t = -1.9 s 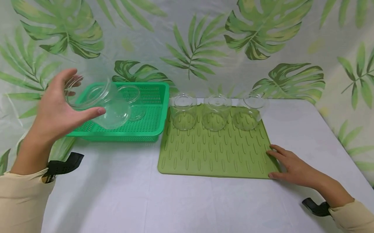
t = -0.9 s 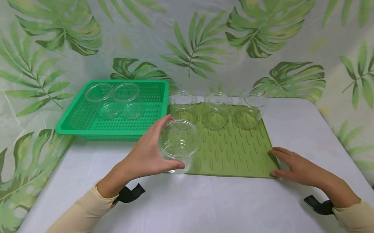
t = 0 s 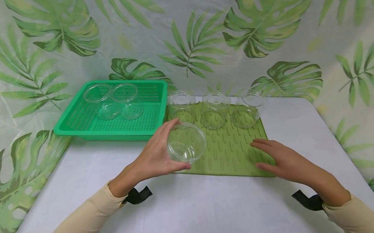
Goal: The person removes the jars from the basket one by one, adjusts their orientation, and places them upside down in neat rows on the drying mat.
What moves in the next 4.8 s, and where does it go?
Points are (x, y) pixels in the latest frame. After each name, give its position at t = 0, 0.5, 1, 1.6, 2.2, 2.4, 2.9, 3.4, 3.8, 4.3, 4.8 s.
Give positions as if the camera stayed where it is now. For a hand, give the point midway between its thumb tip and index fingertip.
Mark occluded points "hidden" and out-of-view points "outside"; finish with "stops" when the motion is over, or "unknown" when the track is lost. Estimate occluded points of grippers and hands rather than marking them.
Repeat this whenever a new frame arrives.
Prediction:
clear plastic jar: (185, 146) (194, 145) (198, 149) (199, 150) (196, 149) (196, 147) (195, 146) (196, 146) (199, 147) stops
left hand: (188, 142) (197, 144) (200, 149) (200, 151) (189, 150) (187, 149) (185, 148) (183, 148) (183, 147) (188, 145) (189, 144)
right hand: (254, 154) (213, 146) (202, 149) (204, 150) (207, 149) (210, 147) (214, 145) (216, 145) (217, 145) (219, 147) (219, 149)

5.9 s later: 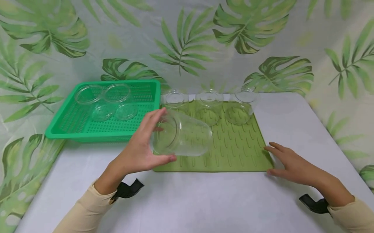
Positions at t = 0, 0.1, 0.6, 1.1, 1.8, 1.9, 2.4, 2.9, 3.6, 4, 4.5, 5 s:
clear plastic jar: (182, 135) (182, 133) (190, 134) (217, 138) (240, 135) (242, 135) (250, 135) stops
left hand: (175, 134) (175, 132) (186, 132) (215, 135) (241, 131) (243, 131) (252, 132) (251, 132) (252, 129) unknown

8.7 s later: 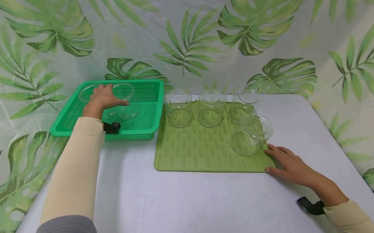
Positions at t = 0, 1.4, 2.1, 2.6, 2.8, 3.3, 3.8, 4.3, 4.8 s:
clear plastic jar: (98, 102) (100, 102) (100, 102) (95, 98) (91, 92) (84, 74) (81, 69) (86, 74) (99, 89)
left hand: (123, 93) (94, 96) (92, 97) (85, 86) (83, 80) (75, 64) (76, 59) (83, 63) (97, 79)

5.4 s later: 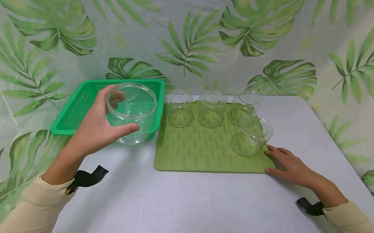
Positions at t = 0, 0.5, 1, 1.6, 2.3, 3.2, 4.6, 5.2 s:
clear plastic jar: (132, 113) (157, 131) (170, 138) (169, 139) (173, 139) (185, 144) stops
left hand: (132, 105) (159, 125) (172, 135) (170, 135) (176, 135) (186, 143) (185, 148) (176, 147)
right hand: (267, 160) (267, 160) (267, 160) (277, 154) (281, 123) (196, 144) (195, 147) (205, 143)

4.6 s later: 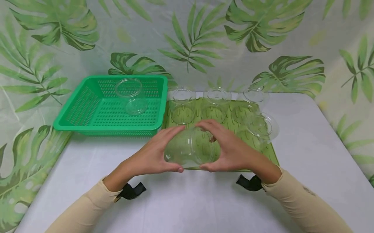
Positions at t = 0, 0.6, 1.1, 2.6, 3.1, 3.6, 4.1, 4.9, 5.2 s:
clear plastic jar: (191, 146) (190, 144) (189, 142) (189, 143) (184, 140) (182, 137) (182, 133) (187, 127) (193, 127)
left hand: (187, 147) (179, 145) (178, 143) (180, 141) (177, 137) (177, 135) (178, 131) (183, 123) (191, 124)
right hand: (199, 146) (209, 142) (211, 140) (205, 147) (220, 159) (269, 172) (271, 157) stops

